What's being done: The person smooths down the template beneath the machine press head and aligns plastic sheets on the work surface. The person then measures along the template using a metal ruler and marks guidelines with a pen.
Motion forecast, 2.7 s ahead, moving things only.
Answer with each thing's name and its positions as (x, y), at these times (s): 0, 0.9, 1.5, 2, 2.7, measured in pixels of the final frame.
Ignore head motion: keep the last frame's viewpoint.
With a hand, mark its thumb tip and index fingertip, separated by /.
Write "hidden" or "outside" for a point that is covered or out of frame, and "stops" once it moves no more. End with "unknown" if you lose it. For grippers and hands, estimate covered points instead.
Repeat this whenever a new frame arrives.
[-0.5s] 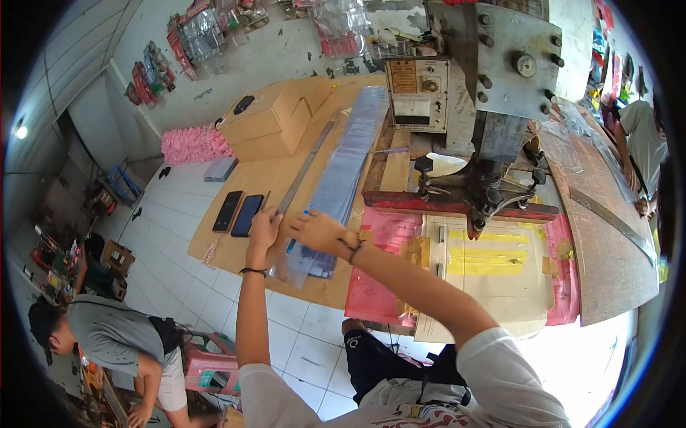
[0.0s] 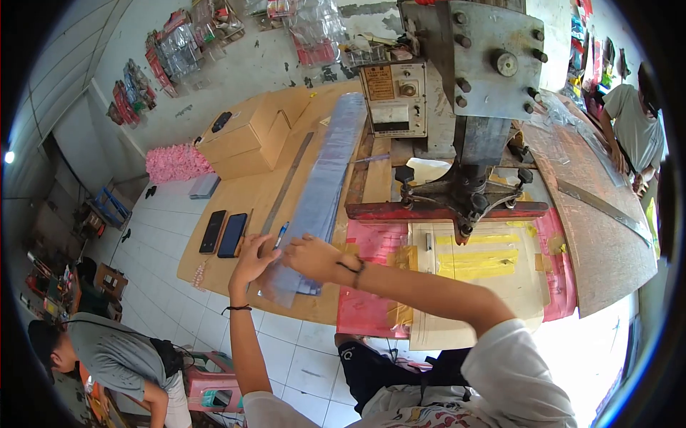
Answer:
left hand: (273, 249)/(269, 237) (357, 51)/(346, 50) (354, 39)/(348, 42) (360, 41)/(354, 36) (368, 51)/(352, 44)
right hand: (295, 267)/(293, 263) (489, 310)/(488, 306) stops

